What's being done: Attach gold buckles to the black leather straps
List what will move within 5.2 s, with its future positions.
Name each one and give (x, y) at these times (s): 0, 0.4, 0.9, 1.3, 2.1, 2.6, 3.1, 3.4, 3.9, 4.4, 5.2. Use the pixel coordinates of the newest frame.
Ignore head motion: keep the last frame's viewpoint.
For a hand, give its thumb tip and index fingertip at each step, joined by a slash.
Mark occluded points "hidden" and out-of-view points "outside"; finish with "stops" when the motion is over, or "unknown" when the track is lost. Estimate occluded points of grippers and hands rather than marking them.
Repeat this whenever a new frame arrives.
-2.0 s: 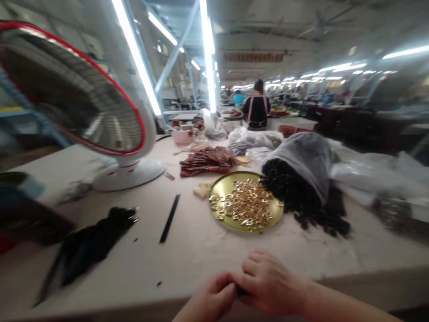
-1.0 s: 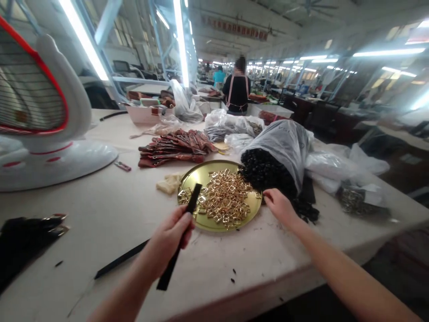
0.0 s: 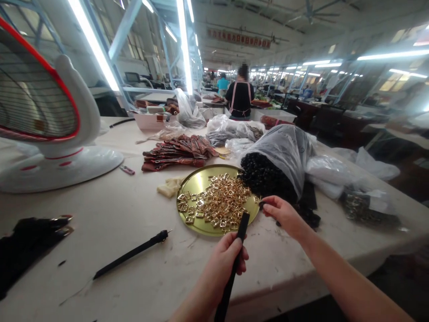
black leather strap: (233, 267) (230, 265) (226, 276) (239, 268) (242, 270) (241, 274) (240, 315) (246, 307) (248, 282) (218, 280) (227, 279)
small black keeper loop: (261, 205) (250, 218) (250, 224) (259, 245) (251, 261) (250, 261) hidden hidden hidden hidden hidden
left hand: (243, 239)/(245, 239) (240, 235)/(243, 238) (240, 249)/(244, 251) (244, 266)/(248, 269) (246, 269)/(246, 285) (246, 272)/(245, 288) (257, 291)/(263, 285) (264, 281)/(268, 276) (258, 260)/(255, 247) (232, 245)/(231, 251) (241, 246)/(236, 244)
right hand: (264, 205)/(261, 202) (254, 224)/(254, 215) (255, 233)/(250, 221) (260, 256)/(254, 231) (255, 254)/(247, 246) (255, 257)/(252, 251) (260, 254)/(260, 252) (263, 248)/(266, 249) (256, 253)/(253, 231) (242, 206)/(243, 205) (245, 242)/(241, 229)

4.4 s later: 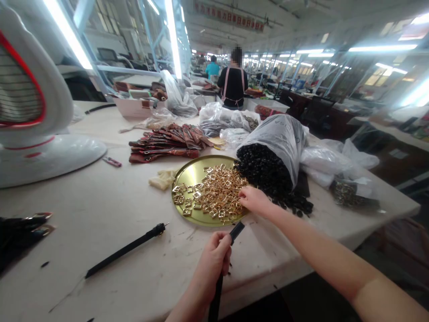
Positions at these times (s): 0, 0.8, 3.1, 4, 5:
black leather strap: (222, 268) (230, 260) (250, 240) (248, 248) (243, 246)
gold buckle: hidden (243, 227) (255, 224) (259, 243) (246, 237)
left hand: (233, 234)/(232, 240) (244, 234)/(238, 233) unknown
right hand: (240, 196)/(240, 195) (248, 231)/(242, 218) (257, 229)/(250, 221) (264, 246)/(256, 233) (253, 242)/(246, 231)

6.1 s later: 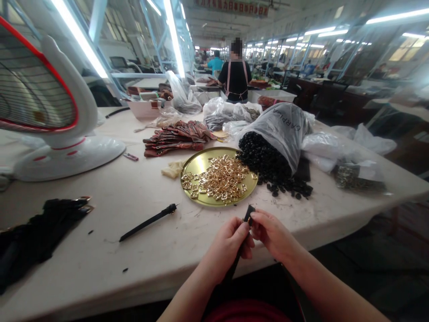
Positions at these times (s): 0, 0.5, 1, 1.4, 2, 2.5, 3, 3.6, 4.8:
black leather strap: (240, 245) (240, 240) (238, 236) (238, 241) (241, 243) (239, 235) (244, 218) (233, 229) (230, 221)
small black keeper loop: hidden hidden hidden hidden hidden hidden hidden (260, 196) (241, 209)
left hand: (250, 222)/(249, 233) (252, 224)/(251, 232) (249, 220)/(248, 229) (250, 222)/(250, 232) (253, 226)/(249, 233) (251, 225)/(245, 234) (250, 214)/(245, 218) (244, 208)/(242, 219) (240, 215)/(243, 222)
right hand: (252, 214)/(253, 222) (250, 219)/(251, 222) (248, 213)/(251, 220) (246, 217)/(250, 223) (251, 214)/(254, 222) (251, 224)/(254, 229) (253, 219)/(252, 226) (263, 198)/(263, 200) (247, 208)/(243, 203)

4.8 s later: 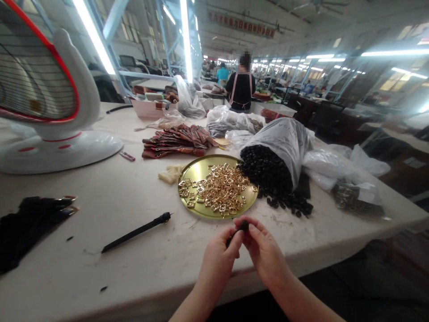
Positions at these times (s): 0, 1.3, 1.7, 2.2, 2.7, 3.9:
black leather strap: (232, 239) (243, 261) (244, 269) (242, 263) (240, 261) (248, 277)
gold buckle: hidden (253, 254) (259, 252) (257, 246) (258, 247) (266, 269)
left hand: (243, 232)/(245, 240) (249, 258)/(244, 246) (246, 274)/(243, 274) (243, 274)/(240, 270) (240, 269)/(244, 264) (250, 284)/(247, 283)
right hand: (251, 226)/(246, 219) (253, 267)/(255, 258) (256, 255)/(257, 258) (249, 254)/(254, 249) (245, 254)/(248, 250) (252, 275)/(254, 275)

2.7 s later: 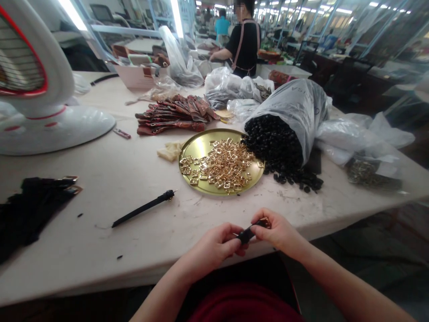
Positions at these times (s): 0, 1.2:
black leather strap: (245, 236) (253, 250)
gold buckle: (263, 223) (271, 244)
left hand: (245, 244)/(248, 238) (255, 257)/(251, 255)
right hand: (250, 230)/(252, 226) (256, 249)/(259, 249)

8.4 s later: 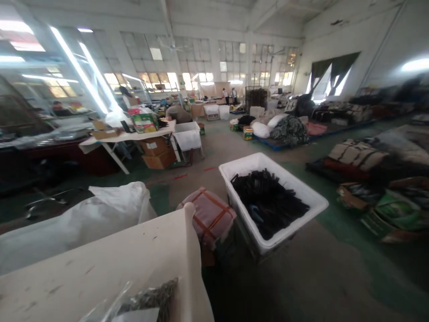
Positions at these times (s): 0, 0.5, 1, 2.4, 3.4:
bunch of black leather straps: (258, 188) (258, 188) (258, 188) (261, 184) (259, 171)

